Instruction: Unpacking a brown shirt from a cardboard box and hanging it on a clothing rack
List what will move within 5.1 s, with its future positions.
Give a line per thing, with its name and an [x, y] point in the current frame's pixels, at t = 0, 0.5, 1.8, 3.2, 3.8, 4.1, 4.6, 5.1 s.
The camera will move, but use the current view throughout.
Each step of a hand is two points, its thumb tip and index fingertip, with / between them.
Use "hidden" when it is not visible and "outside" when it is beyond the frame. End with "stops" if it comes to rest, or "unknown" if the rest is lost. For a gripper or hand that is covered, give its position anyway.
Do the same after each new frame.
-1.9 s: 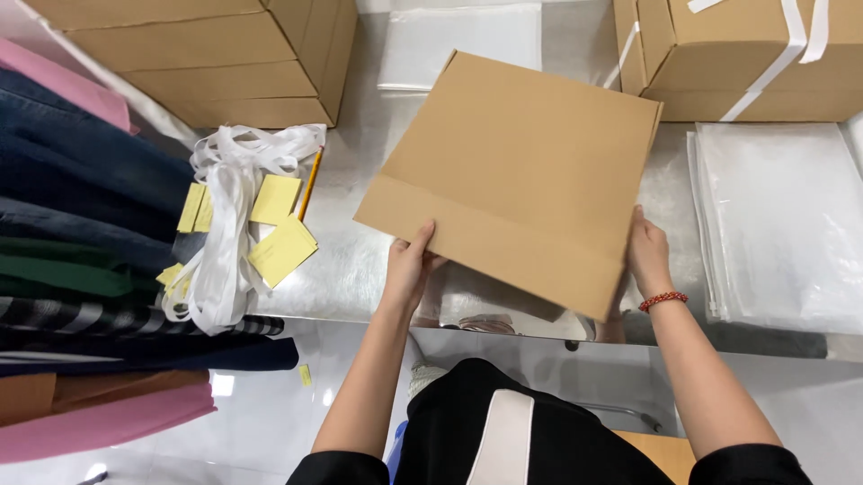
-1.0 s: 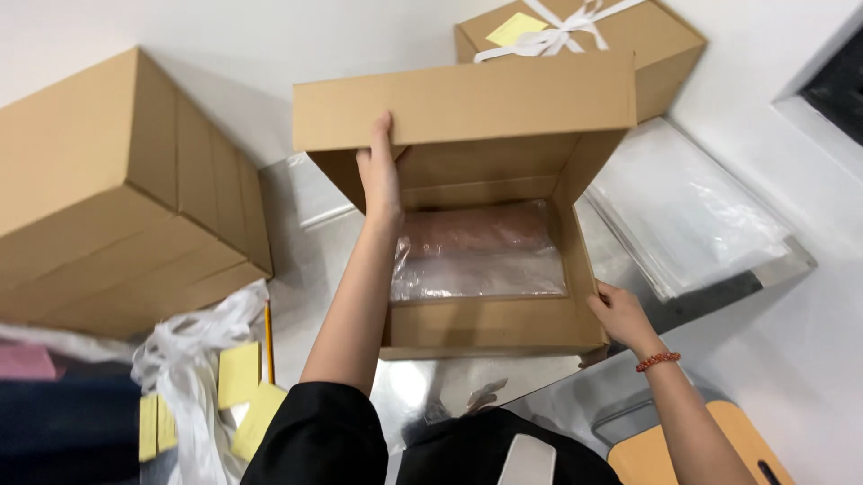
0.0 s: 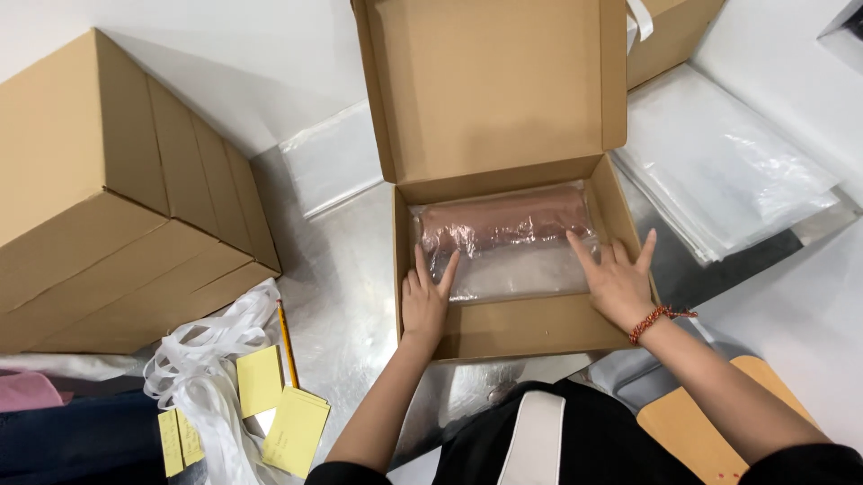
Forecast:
clear plastic zip bag: [506, 251] [503, 228] [553, 318] [543, 474] [496, 463] [497, 465] [509, 437] [539, 427]
left hand: [435, 284]/[457, 254] [422, 243]/[399, 197] [406, 271]/[400, 250] [452, 417]/[482, 403] [459, 418]/[484, 409] [464, 421]/[488, 408] [461, 424]/[479, 399] [496, 430]/[499, 409]
right hand: [598, 280]/[571, 235] [599, 258]/[592, 205] [689, 223]/[676, 235] [490, 450]/[481, 449] [474, 459]/[472, 454] [477, 465]/[474, 459] [537, 415]/[520, 400] [726, 407]/[703, 377]

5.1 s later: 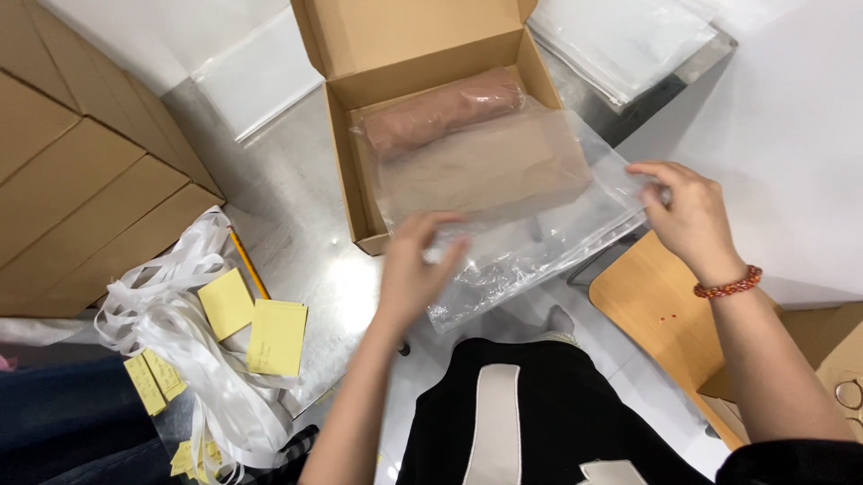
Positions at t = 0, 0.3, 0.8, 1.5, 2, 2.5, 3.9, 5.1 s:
clear plastic zip bag: [499, 195] [499, 185] [506, 179] [495, 182] [481, 184] [485, 164] [388, 151] [449, 141]
brown shirt: [442, 112] [442, 112] [442, 112] [442, 112] [449, 118] [443, 95] [544, 150] [677, 135]
left hand: [466, 238]/[465, 221] [550, 260]/[559, 221] [490, 200]/[484, 202] [481, 145]/[477, 168] [352, 113]/[368, 133] [336, 125]/[348, 125] [243, 192]/[252, 194] [344, 165]/[305, 192]
right hand: [649, 191]/[628, 173] [657, 178]/[632, 164] [557, 214]/[552, 213] [455, 168]/[453, 159] [454, 96]/[451, 134] [437, 84]/[436, 98] [515, 124]/[505, 130] [695, 143]/[722, 111]

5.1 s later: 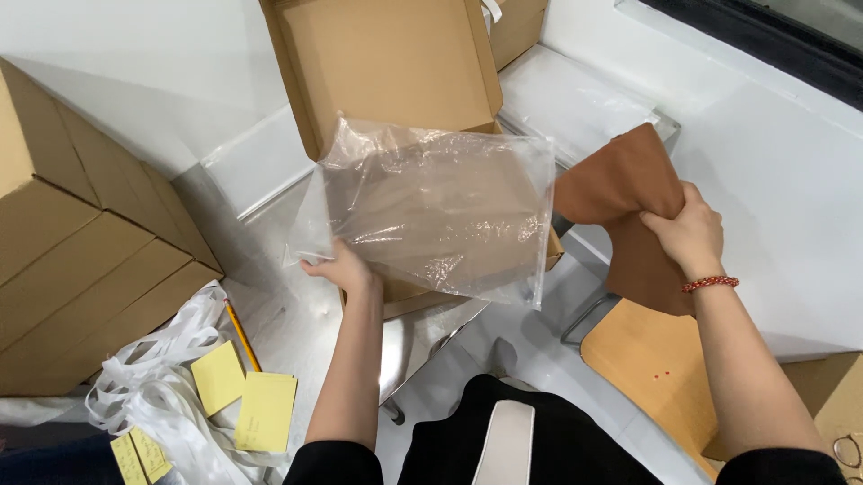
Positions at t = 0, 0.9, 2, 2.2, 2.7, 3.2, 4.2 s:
brown shirt: [631, 209] [669, 279] outside outside outside outside outside
left hand: [337, 240]/[300, 265] [591, 248]/[592, 199] [742, 172]/[716, 200] [765, 186]/[763, 206] [740, 204]/[737, 228] [733, 216]/[707, 164] [742, 185]/[696, 193]
right hand: [647, 216]/[667, 187] [645, 214]/[625, 174] outside [851, 209]/[828, 156] [810, 216]/[803, 210] [823, 169]/[807, 183] [799, 195]/[780, 171]

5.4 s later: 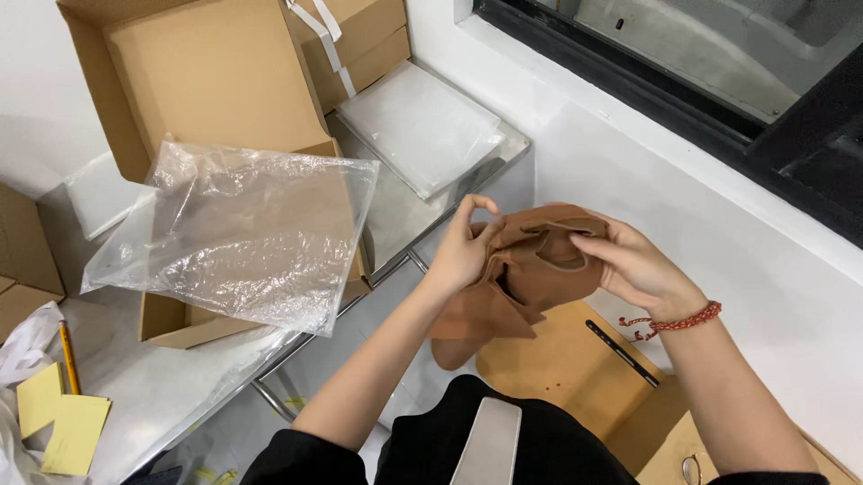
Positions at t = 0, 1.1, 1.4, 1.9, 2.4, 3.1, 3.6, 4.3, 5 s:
brown shirt: [523, 276] [527, 266] [514, 269] [412, 330] [226, 484] outside outside outside outside
left hand: [500, 225]/[503, 216] [514, 242]/[519, 251] [438, 241]/[449, 243] [274, 320]/[285, 335] outside outside outside unknown
right hand: [573, 232]/[549, 216] [522, 267]/[525, 268] [572, 226]/[563, 228] [469, 212]/[476, 224] [265, 361]/[255, 363] outside outside unknown

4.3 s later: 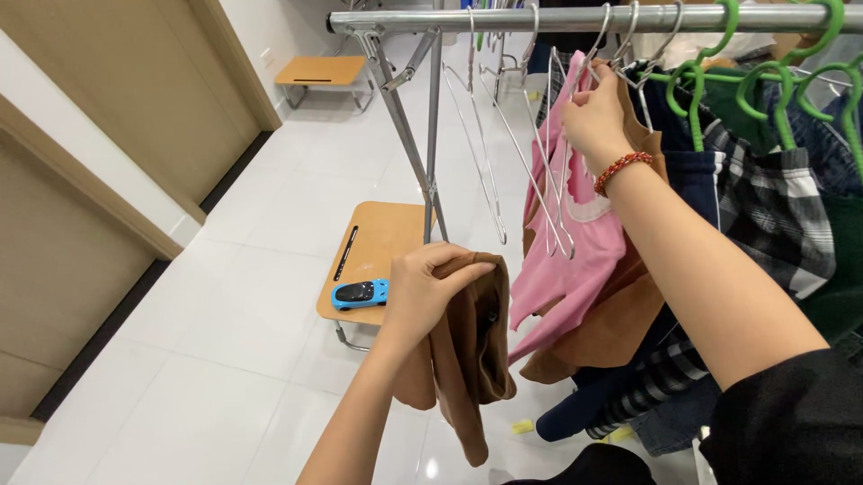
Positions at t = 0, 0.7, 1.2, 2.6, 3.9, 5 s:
brown shirt: [465, 344] [486, 342] [491, 366] [526, 385] [630, 414] [522, 247]
silver wire hanger: [572, 141] [597, 156] [701, 325] [602, 356] [598, 258] [575, 108]
left hand: [488, 266]/[480, 270] [507, 272]/[486, 290] [537, 307]/[514, 326] [469, 357]/[456, 355] [493, 286]/[498, 267] [525, 310]/[527, 317]
right hand: [572, 110]/[597, 63] [603, 126]/[595, 103] [750, 316]/[707, 300] [611, 341]/[610, 381] [682, 358]/[650, 335] [547, 257]/[570, 212]

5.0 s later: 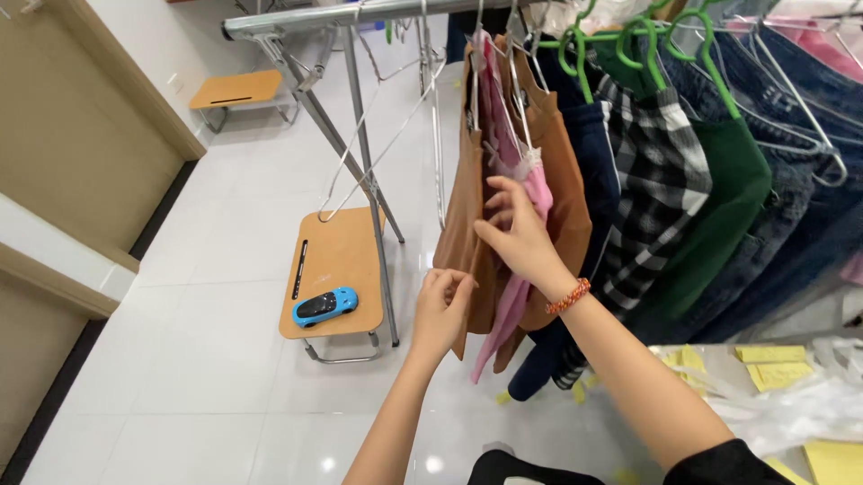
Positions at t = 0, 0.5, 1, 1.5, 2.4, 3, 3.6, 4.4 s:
left hand: [470, 280]/[474, 287] [649, 420]/[649, 427] outside outside outside outside outside outside
right hand: [480, 227]/[492, 181] [731, 468]/[755, 437] outside outside outside outside outside unknown

